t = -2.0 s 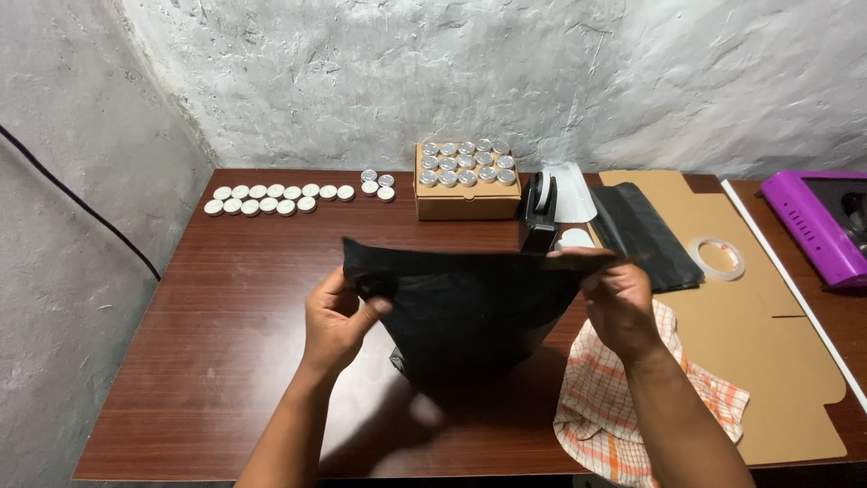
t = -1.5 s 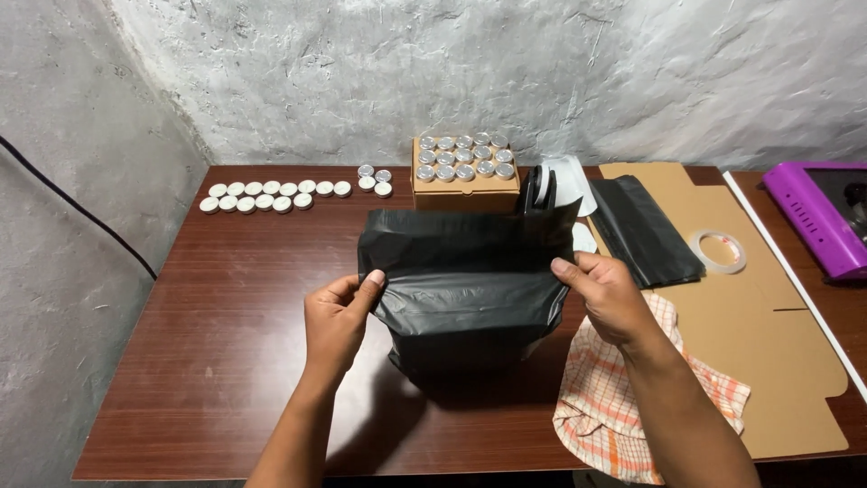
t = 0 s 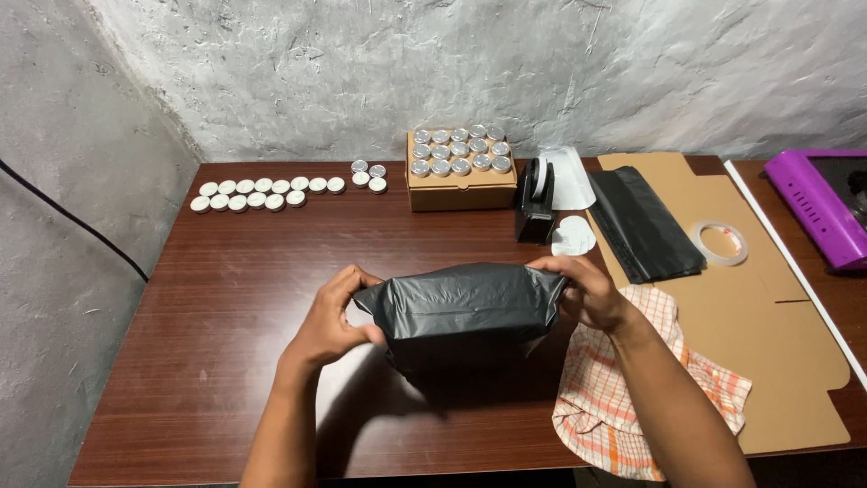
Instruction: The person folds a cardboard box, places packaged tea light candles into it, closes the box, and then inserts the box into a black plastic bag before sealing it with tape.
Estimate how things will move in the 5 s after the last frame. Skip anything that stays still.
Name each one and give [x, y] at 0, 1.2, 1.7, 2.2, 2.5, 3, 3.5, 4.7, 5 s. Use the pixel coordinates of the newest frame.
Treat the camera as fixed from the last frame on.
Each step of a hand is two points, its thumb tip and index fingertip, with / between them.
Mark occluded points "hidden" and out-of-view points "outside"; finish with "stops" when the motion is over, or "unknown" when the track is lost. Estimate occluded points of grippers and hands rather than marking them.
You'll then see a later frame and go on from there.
left hand: [383, 348]/[385, 289] [418, 366]/[411, 293] [400, 347]/[417, 334] [390, 350]/[417, 343] [383, 372]/[420, 345] [432, 358]/[419, 343] stops
right hand: [537, 297]/[517, 267] [519, 343]/[518, 295] [522, 344]/[500, 329] [526, 348]/[502, 333] [535, 343]/[510, 333] [561, 218]/[551, 217] [541, 202]/[534, 202] [535, 197]/[539, 206] [531, 197]/[546, 206]

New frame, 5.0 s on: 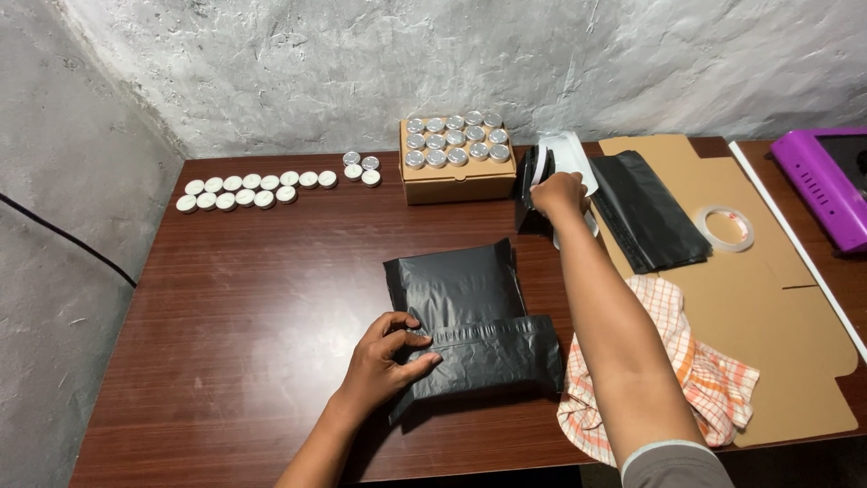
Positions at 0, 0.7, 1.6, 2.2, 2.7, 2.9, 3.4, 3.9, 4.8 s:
black plastic bag package: [465, 327] [463, 327] [461, 326] [461, 325] [461, 326] [461, 325] [459, 325] [459, 324] [452, 374]
strip of clear tape: hidden [541, 192] [540, 206] [543, 229] [514, 274] [492, 296] [458, 324] [449, 330] hidden
left hand: [436, 361]/[428, 343] [436, 361]/[429, 344] [437, 359]/[430, 341] [436, 359]/[429, 342] [432, 348]/[432, 330] [432, 349]/[436, 336] [433, 348]/[436, 336] [426, 348]/[434, 338] [401, 467]/[405, 373]
right hand: [534, 185]/[549, 193] [549, 193]/[546, 192] [540, 212]/[556, 206] [545, 230]/[557, 218] [521, 274]/[518, 268] [499, 297]/[496, 290] [466, 325]/[461, 313] [463, 335]/[451, 328] [519, 419]/[503, 362]

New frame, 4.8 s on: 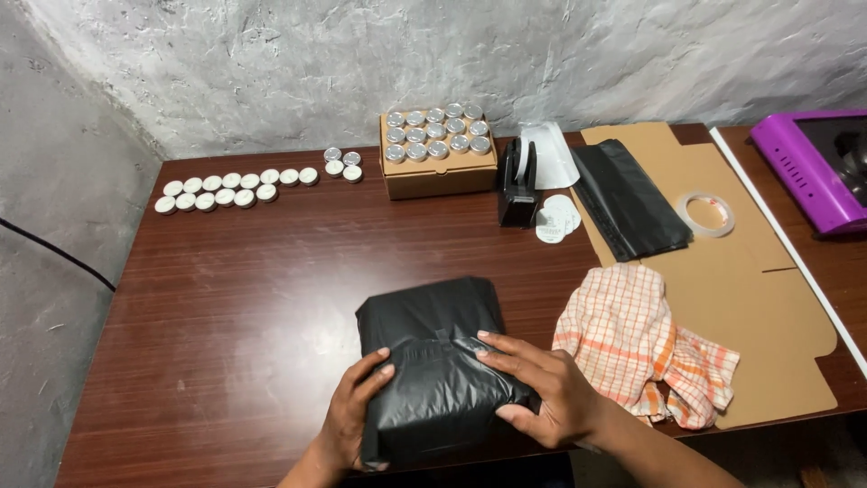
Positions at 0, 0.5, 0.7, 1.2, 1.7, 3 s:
black plastic bag package: [433, 369] [450, 343] [437, 312] [429, 308] [432, 289] [432, 297]
left hand: [383, 464]/[386, 370] [343, 370]/[392, 302] [380, 371]/[400, 317] [369, 348]/[366, 317] [363, 303]/[384, 279] [339, 357]/[315, 326]
right hand: [500, 411]/[483, 355] [504, 369]/[491, 278] [482, 356]/[490, 335] [478, 344]/[474, 302] [482, 304]/[479, 306] [538, 327]/[546, 290]

